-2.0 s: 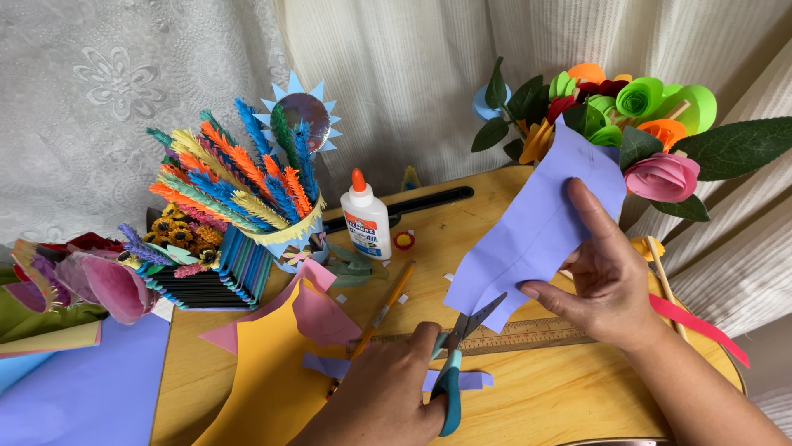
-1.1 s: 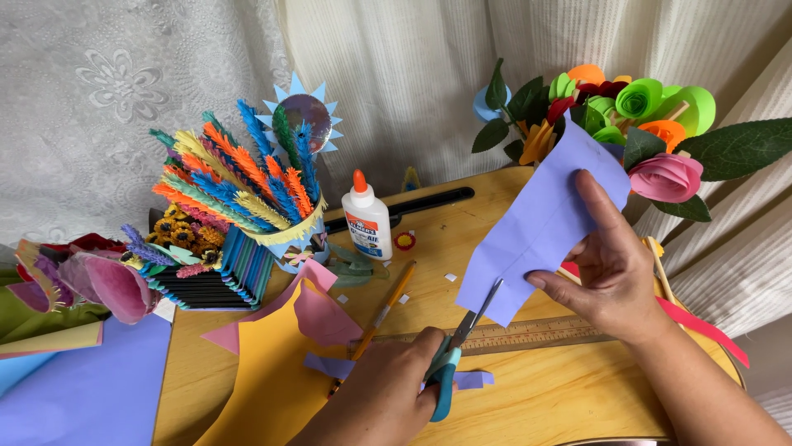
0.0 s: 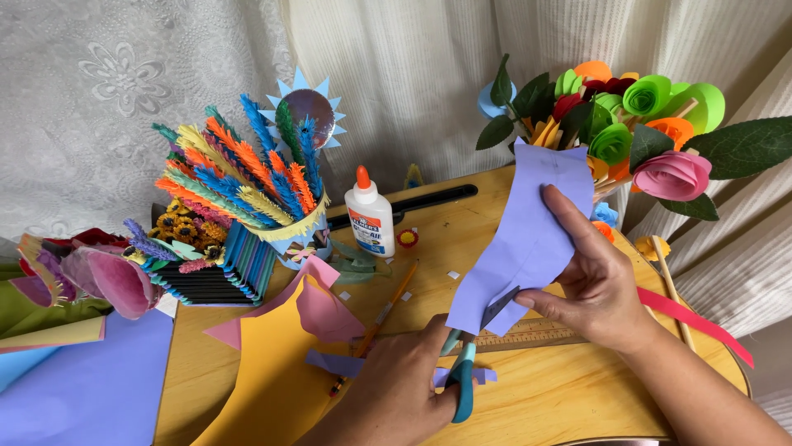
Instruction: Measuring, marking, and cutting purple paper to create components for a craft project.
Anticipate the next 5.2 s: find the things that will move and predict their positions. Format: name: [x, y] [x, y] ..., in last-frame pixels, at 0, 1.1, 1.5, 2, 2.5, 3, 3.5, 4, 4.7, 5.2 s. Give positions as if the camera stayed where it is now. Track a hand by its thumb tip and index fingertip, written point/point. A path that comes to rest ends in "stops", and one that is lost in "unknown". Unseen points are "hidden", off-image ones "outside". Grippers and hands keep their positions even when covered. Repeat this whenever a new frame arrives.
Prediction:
purple paper piece with pencil line: [532, 233] [537, 233] [517, 246] [519, 246] [524, 243] [505, 264] [502, 264] [488, 271] [476, 283] [472, 296]
teal-handled scissors: [469, 339] [467, 347] [484, 337] [483, 340] [486, 339] [485, 339] [484, 336] [479, 342] [479, 339] [483, 336]
left hand: [484, 378]/[452, 350] [479, 378]/[464, 356] [470, 386]/[469, 352] [492, 391]/[479, 343] [494, 387]/[480, 357] [462, 392]/[486, 356] [492, 392]/[478, 372] [496, 392]/[468, 369] [482, 381]/[463, 393] [481, 386]/[477, 375]
right hand: [523, 305]/[552, 194] [546, 286]/[569, 191] [521, 314]/[533, 213] [521, 314]/[537, 213] [544, 292]/[567, 203] [532, 304]/[554, 213] [528, 301]/[552, 212] [522, 306]/[542, 220] [514, 311]/[529, 223] [519, 293]/[539, 212]

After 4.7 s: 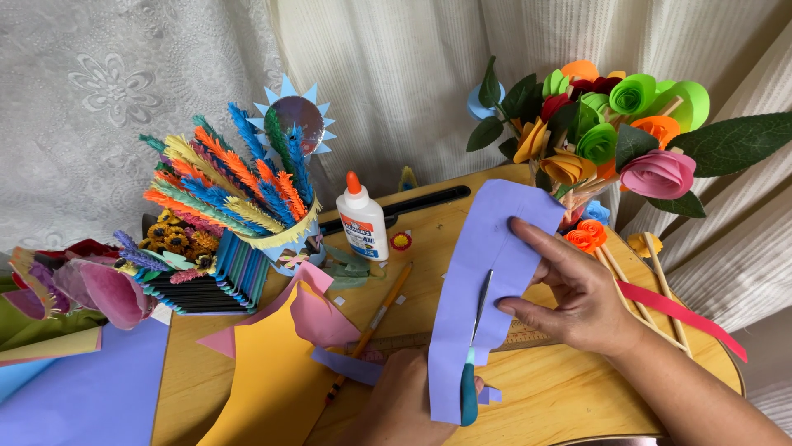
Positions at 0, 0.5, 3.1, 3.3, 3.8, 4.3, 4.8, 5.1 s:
purple paper piece with pencil line: [468, 285] [464, 298] [451, 327] [451, 328] [454, 337] [453, 347] [452, 353] [452, 353]
teal-handled scissors: [473, 341] [477, 337] hidden [471, 318] [475, 328] stops
left hand: [477, 383]/[458, 396] [476, 388]/[472, 377] unknown
right hand: [507, 311]/[519, 223] [511, 294]/[529, 212] [485, 325]/[494, 233] [484, 327]/[495, 233] [539, 272]/[522, 226] [517, 303]/[495, 275] [511, 311]/[491, 283] [509, 309]/[489, 283]

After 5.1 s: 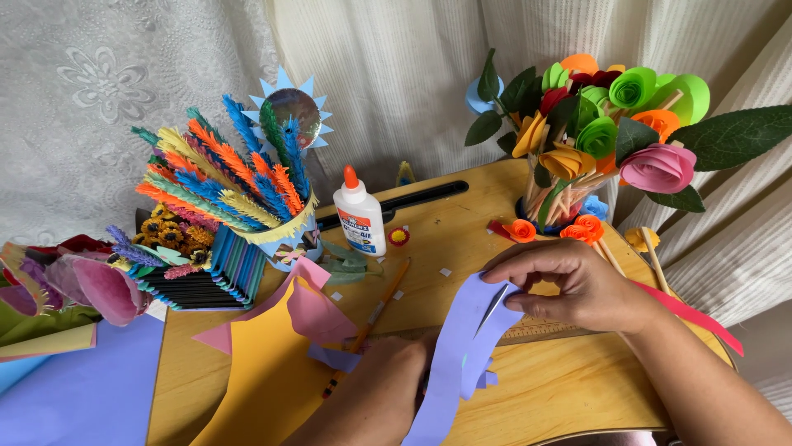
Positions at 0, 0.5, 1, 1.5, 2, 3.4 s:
purple paper piece with pencil line: [450, 351] [444, 350] [430, 243] [424, 229] [393, 273] [456, 307]
teal-handled scissors: [479, 328] [469, 337] [348, 330] [359, 338] [372, 327] hidden
curled purple paper offcut: hidden hidden [459, 276] [452, 276] [443, 282] [449, 274]
left hand: [481, 393]/[490, 362] [472, 379]/[485, 373] [313, 342]/[326, 329] [315, 359]/[322, 359] [354, 345]/[345, 352] [409, 327]/[417, 309]
right hand: [509, 306]/[488, 280] [502, 306]/[479, 278] [499, 256]/[487, 214] [497, 258]/[488, 212] [471, 315]/[446, 262] [534, 277]/[528, 276]

